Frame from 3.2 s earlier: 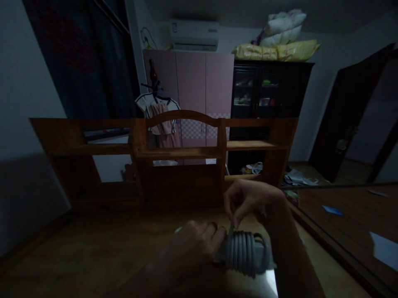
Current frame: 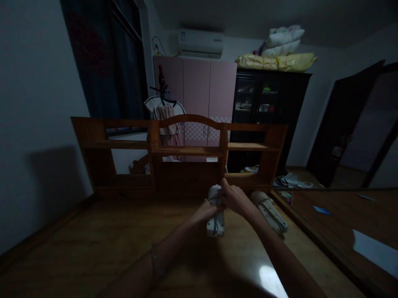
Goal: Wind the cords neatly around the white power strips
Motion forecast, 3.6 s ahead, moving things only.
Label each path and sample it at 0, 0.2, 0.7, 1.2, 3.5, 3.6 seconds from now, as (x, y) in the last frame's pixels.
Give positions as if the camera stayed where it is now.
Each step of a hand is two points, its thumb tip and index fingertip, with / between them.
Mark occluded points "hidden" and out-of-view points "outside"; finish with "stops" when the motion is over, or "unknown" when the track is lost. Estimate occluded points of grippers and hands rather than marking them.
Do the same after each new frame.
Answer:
white power strip with cord: (216, 211) (231, 220) (241, 214) stops
right hand: (223, 194)/(222, 182) (239, 205)/(237, 192) (248, 202)/(247, 191) (245, 204)/(249, 188) unknown

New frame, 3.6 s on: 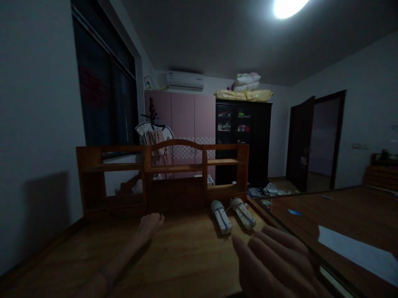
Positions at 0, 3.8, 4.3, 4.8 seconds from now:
left hand: (163, 216)/(159, 224) (162, 218)/(159, 229) (160, 221)/(155, 232) (159, 221)/(154, 233)
right hand: (247, 263)/(235, 250) (193, 249)/(198, 253) unknown

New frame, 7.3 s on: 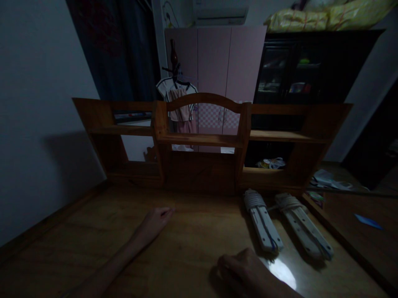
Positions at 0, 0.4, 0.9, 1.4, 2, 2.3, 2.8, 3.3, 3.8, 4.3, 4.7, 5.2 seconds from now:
white power strip with cord: (262, 222) (262, 222) (262, 222) (262, 222) (262, 222) (262, 222) (262, 222) (257, 218) (255, 222) (228, 223) (202, 222) (155, 209)
left hand: (174, 210)/(167, 220) (174, 210)/(167, 220) (174, 210)/(166, 220) (174, 210)/(166, 220) (173, 209)/(167, 219) (172, 207)/(165, 218) (171, 209)/(166, 219) (172, 211)/(167, 221) (173, 213)/(167, 223) (173, 211)/(168, 222) (167, 202)/(167, 207) (88, 196)/(101, 197)
right hand: (225, 273)/(227, 277) (223, 273)/(232, 282) (224, 275)/(234, 288) (225, 279)/(238, 294) (227, 276)/(239, 291) (229, 267)/(237, 285) (272, 210)/(274, 214) (256, 241)/(265, 217) (254, 243)/(264, 220) (231, 242)/(233, 218) (208, 238)/(209, 224) unknown

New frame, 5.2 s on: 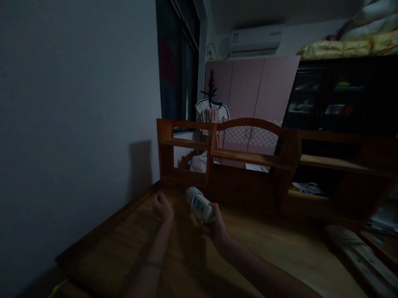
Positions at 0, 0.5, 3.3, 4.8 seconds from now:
white power strip with cord: (213, 214) (178, 198) (157, 216) (178, 212)
off-white power strip with cord: (361, 257) (361, 257) (182, 206) (200, 208)
left hand: (164, 193)/(169, 195) (164, 194)/(169, 196) (158, 200)/(154, 197) (244, 223)/(241, 234)

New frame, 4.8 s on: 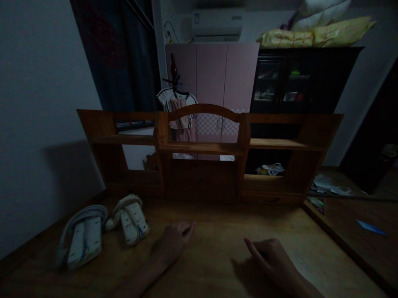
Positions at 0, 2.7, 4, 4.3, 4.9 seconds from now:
off-white power strip with cord: (132, 219) (132, 219) (128, 225) (151, 215) (227, 245)
left hand: (193, 223)/(191, 236) (214, 285)/(218, 255) (142, 217)/(129, 199) (148, 231)/(156, 204) (222, 262)/(235, 252)
right hand: (247, 245)/(260, 267) (230, 292)/(216, 275) (247, 262)/(238, 260) (248, 262)/(239, 262) (248, 262)/(248, 225)

